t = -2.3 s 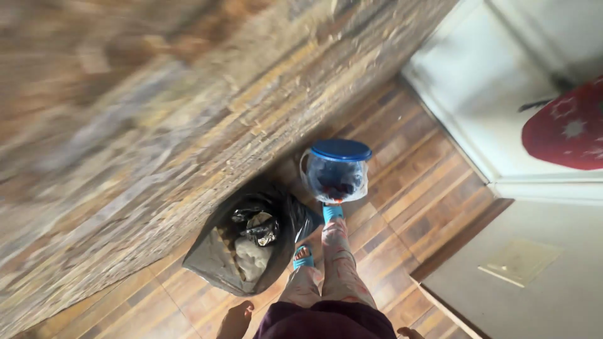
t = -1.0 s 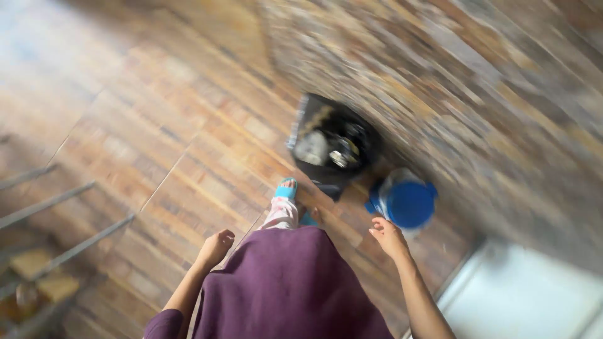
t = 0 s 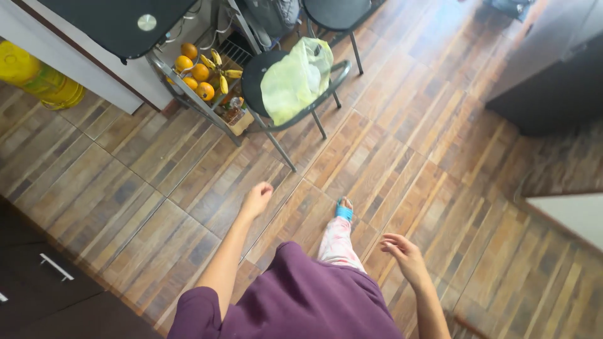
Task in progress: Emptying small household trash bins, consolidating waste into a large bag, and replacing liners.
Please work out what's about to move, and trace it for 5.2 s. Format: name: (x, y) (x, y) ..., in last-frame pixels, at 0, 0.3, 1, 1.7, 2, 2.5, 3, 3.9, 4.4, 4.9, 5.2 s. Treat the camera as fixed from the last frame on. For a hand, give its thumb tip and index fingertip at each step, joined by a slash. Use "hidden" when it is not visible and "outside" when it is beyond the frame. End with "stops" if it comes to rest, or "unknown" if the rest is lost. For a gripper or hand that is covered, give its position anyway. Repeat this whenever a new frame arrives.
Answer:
yellow-green plastic bag: (296, 80) (296, 80) (287, 57) (268, 30) outside outside outside (284, 56) (287, 66) stops
white plastic bag: hidden hidden (302, 61) (307, 50) (319, 10) (318, 18) (309, 24) (287, 65) hidden hidden hidden
white plastic bag: hidden hidden hidden hidden hidden hidden hidden hidden (289, 46) (300, 37) (308, 12)
left hand: (270, 191)/(272, 189) (306, 103)/(306, 100) (285, 67)/(282, 60) (288, 64)/(286, 55) (319, 21)/(305, 18) (270, 16)/(268, 10) (296, 32)/(297, 27) (274, 85)/(275, 80) (272, 46)/(273, 46) (277, 41)/(282, 50) (277, 18)/(271, 8)
right hand: (387, 244)/(383, 236) (425, 145)/(420, 142) (320, 70)/(313, 63) (318, 46)/(317, 46) (325, 28)/(324, 20) (359, 6)/(360, 0) outside (296, 67)/(294, 54) (310, 55)/(302, 47) (324, 23)/(322, 24) (340, 8)/(337, 10)

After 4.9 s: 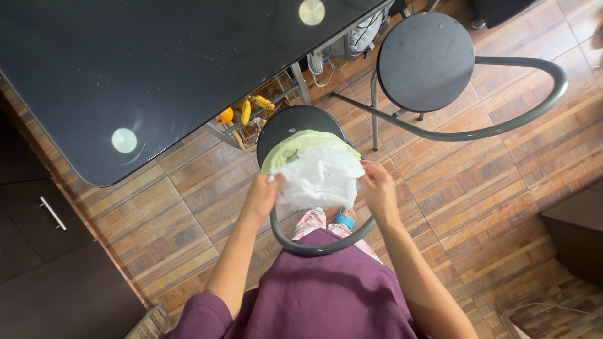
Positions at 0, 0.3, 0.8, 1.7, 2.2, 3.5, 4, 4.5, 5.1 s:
white plastic bag: (318, 179) (335, 174) (390, 212) outside outside outside outside outside outside
left hand: (285, 177)/(290, 183) (289, 172)/(286, 154) (386, 201)/(402, 187) outside outside outside outside outside outside
right hand: (358, 174)/(356, 168) (383, 181)/(379, 179) (425, 210)/(438, 196) outside outside outside outside outside outside

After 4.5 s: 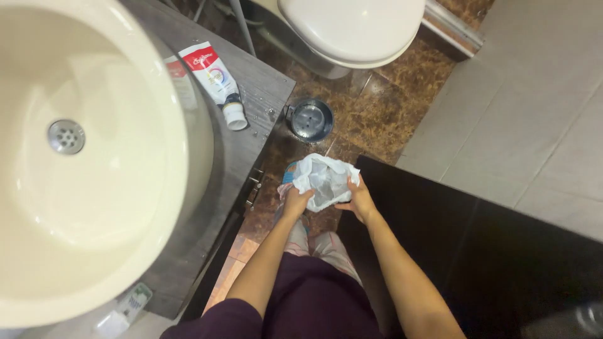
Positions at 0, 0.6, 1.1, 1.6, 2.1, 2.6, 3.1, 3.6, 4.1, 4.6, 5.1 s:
white plastic bag: (325, 182) (323, 115) (316, 116) (318, 111) (313, 118) (312, 119) (317, 128) (315, 131) (316, 131) (315, 135) (319, 132)
small dark round trash bin: (310, 121) (310, 121) (310, 121) (310, 121) (310, 121) (310, 121) (318, 135) stops
left hand: (313, 192)/(309, 187) (305, 136)/(304, 139) (299, 119)/(294, 123) (303, 117)/(303, 106) (302, 134)/(302, 133) (295, 124)/(287, 113) (301, 129)/(295, 114) (300, 125)/(297, 125) (301, 117)/(298, 118) (299, 123)/(296, 125) (307, 131)/(299, 123)
right hand: (348, 179)/(347, 171) (339, 131)/(342, 124) (330, 123)/(335, 112) (329, 130)/(327, 115) (327, 138)/(320, 137) (325, 123)/(327, 117) (334, 136)/(337, 122) (327, 122)/(327, 120) (329, 126)/(332, 125) (332, 123)/(334, 124) (310, 154)/(312, 137)

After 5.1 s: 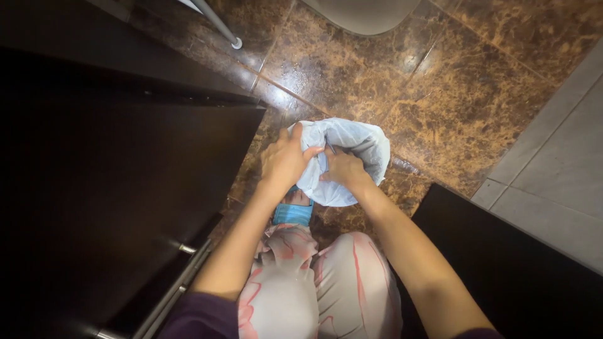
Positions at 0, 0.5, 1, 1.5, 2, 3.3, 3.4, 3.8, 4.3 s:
white plastic bag: (341, 160) (341, 160) (334, 152) (332, 133) (280, 30) (245, 13) stops
small dark round trash bin: (341, 162) (342, 162) (336, 154) (333, 134) (280, 35) (245, 18) stops
left hand: (314, 145)/(297, 126) (307, 154)/(292, 134) (304, 142)/(296, 125) (318, 159)/(303, 133) (351, 321)/(357, 299) (351, 305)/(356, 298) outside outside unknown
right hand: (322, 183)/(327, 148) (315, 172)/(315, 164) (349, 162)/(339, 152) (376, 139)/(380, 127) (321, 61)/(333, 44) (328, 169)/(339, 184) (335, 237)/(340, 247) outside unknown

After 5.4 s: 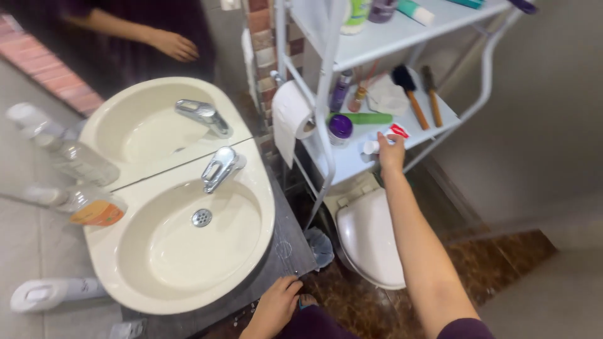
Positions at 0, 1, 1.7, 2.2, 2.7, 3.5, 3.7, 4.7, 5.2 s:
left hand: (297, 300)/(299, 286) outside outside outside outside outside outside outside outside
right hand: (378, 134)/(386, 137) outside outside outside outside outside outside outside outside

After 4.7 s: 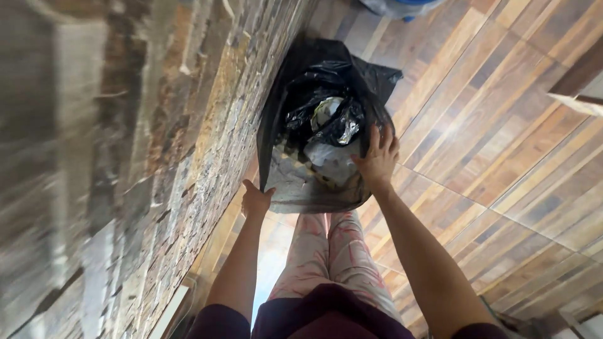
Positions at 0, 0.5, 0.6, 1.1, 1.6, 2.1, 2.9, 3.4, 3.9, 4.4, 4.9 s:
large black garbage bag: (325, 127) (336, 122) (340, 123) (336, 134) (340, 131) (354, 119) (359, 119) (370, 113) (343, 92) (336, 107) (332, 109)
left hand: (274, 188)/(252, 185) (274, 179)/(274, 195) (264, 185)/(266, 199) (265, 175)/(256, 149) (271, 151)/(271, 146) (275, 129)/(277, 114) (274, 120)/(280, 105) (296, 120)/(305, 121) (324, 131)/(326, 124) (324, 165)/(326, 164) (313, 144)/(317, 141)
right hand: (355, 152)/(377, 124) (423, 122)/(423, 123) (433, 131)/(433, 132) (429, 178)/(427, 177) (408, 115)/(404, 108) (449, 92)/(443, 96) (391, 163)/(409, 155) (409, 171)/(402, 174) (335, 144)/(330, 146) (383, 99)/(430, 60) (378, 121)/(382, 118)

